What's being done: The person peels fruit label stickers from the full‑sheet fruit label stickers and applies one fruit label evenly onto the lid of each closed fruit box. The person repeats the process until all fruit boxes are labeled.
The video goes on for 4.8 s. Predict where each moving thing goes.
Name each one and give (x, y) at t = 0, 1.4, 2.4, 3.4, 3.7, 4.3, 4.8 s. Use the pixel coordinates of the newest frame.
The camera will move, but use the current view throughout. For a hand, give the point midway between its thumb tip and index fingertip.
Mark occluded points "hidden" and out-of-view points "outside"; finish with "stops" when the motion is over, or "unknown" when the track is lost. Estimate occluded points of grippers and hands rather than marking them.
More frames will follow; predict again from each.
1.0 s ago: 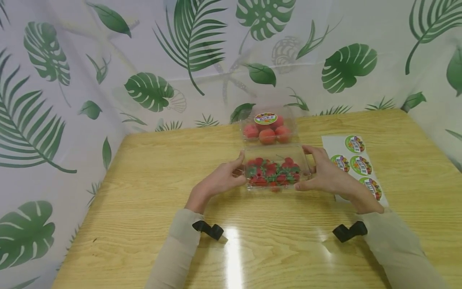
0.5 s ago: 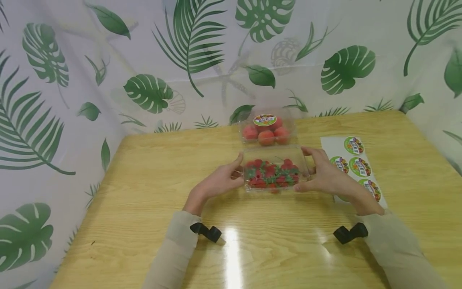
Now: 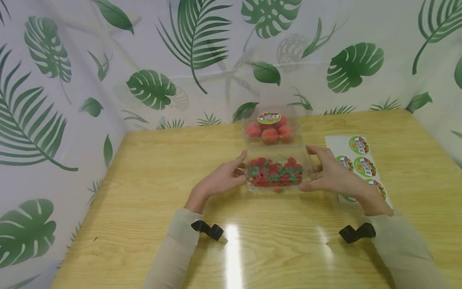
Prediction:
right hand: (303, 163) (308, 160) (338, 149) (368, 158) (366, 158) (351, 161) (345, 157)

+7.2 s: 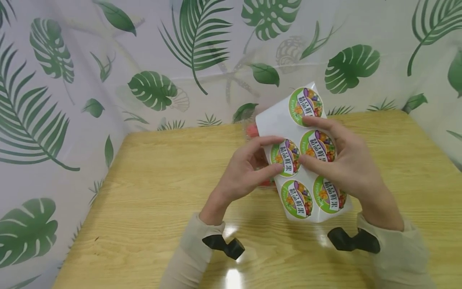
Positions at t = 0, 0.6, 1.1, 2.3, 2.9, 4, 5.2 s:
white sheet of fruit label stickers: (302, 155) (303, 156) (299, 159) (294, 160) (295, 159) (293, 160) (318, 151)
oval fruit label sticker: (285, 157) (286, 159) (282, 161) (278, 166) (279, 165) (277, 166) (260, 155)
left hand: (285, 154) (286, 154) (283, 150) (276, 154) (275, 156) (274, 155) (256, 144)
right hand: (303, 141) (303, 143) (299, 144) (294, 146) (294, 146) (292, 149) (315, 136)

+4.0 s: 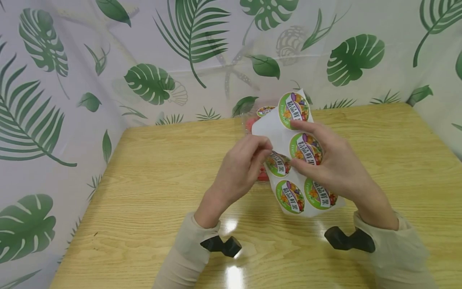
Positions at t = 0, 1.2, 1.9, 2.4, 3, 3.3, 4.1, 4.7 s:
white sheet of fruit label stickers: (294, 156) (320, 148) (336, 138) (352, 138) (356, 140) (355, 145) (354, 154) (351, 161)
oval fruit label sticker: (277, 161) (259, 151) (257, 151) (258, 151) stops
left hand: (274, 150) (255, 139) (252, 138) (254, 139) (255, 140) stops
right hand: (293, 144) (317, 131) (338, 121) (351, 119) (354, 123) (350, 128) (350, 138) (350, 151)

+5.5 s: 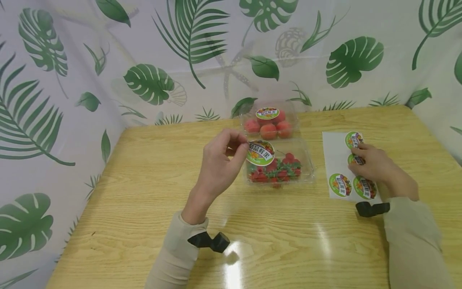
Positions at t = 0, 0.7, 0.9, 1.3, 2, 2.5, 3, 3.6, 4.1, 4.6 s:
oval fruit label sticker: (260, 153) (260, 149) (261, 149) (264, 149) (270, 151) (275, 147) (275, 147) (274, 144) stops
left hand: (253, 144) (251, 145) (252, 145) (254, 145) (258, 148) (261, 152) (262, 150) (264, 149) (266, 149) (268, 147)
right hand: (349, 155) (345, 136) (327, 134) (301, 145) (287, 154) (289, 155) (291, 150) (289, 147) (289, 146) (290, 140)

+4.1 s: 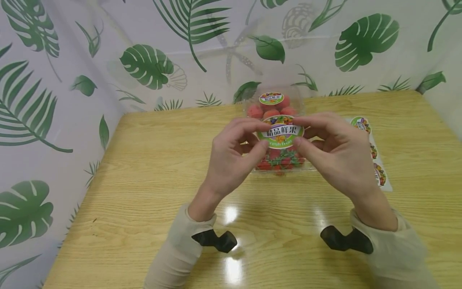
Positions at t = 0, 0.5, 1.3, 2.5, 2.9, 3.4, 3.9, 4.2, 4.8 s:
oval fruit label sticker: (280, 132) (281, 129) (281, 134) (280, 140) (281, 140) (282, 142) stops
left hand: (272, 138) (274, 135) (276, 137) (277, 141) (278, 140) (278, 142) stops

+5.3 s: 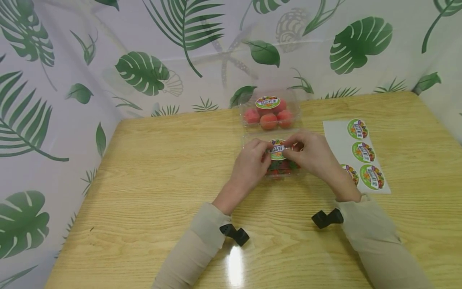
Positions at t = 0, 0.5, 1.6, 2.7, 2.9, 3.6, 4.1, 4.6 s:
right hand: (287, 149) (285, 150) (286, 152) (287, 149) (279, 146) (277, 154) (284, 152) (285, 154)

